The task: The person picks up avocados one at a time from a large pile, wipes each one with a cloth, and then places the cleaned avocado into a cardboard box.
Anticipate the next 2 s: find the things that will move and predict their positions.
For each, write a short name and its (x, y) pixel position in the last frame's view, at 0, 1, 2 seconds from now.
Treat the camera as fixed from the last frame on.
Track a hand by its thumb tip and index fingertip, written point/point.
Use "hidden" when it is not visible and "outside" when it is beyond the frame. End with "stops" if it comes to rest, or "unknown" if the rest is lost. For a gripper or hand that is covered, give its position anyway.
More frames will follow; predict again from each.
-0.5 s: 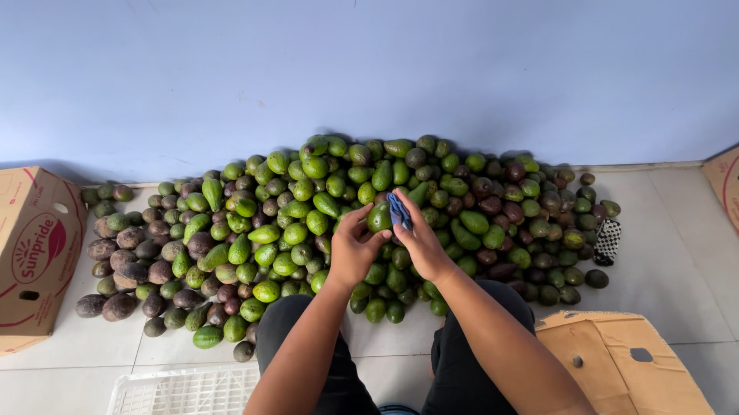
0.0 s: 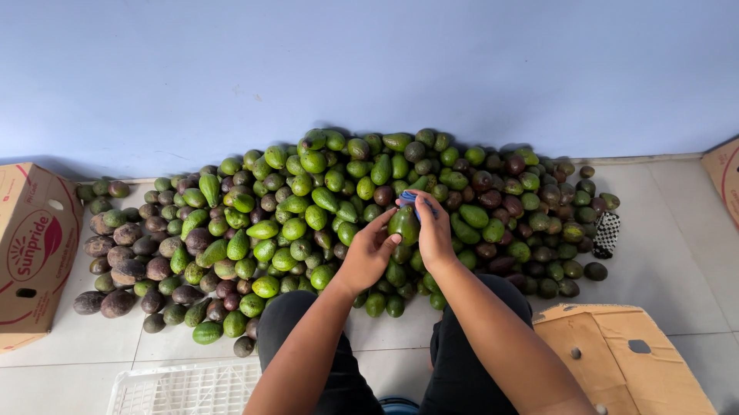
green avocado: (403, 225) (398, 224) (386, 216)
left hand: (399, 234)/(397, 207) (403, 241)/(392, 206) (395, 231)/(377, 201)
right hand: (420, 196)/(407, 192) (419, 198)/(402, 188) (405, 206)/(398, 185)

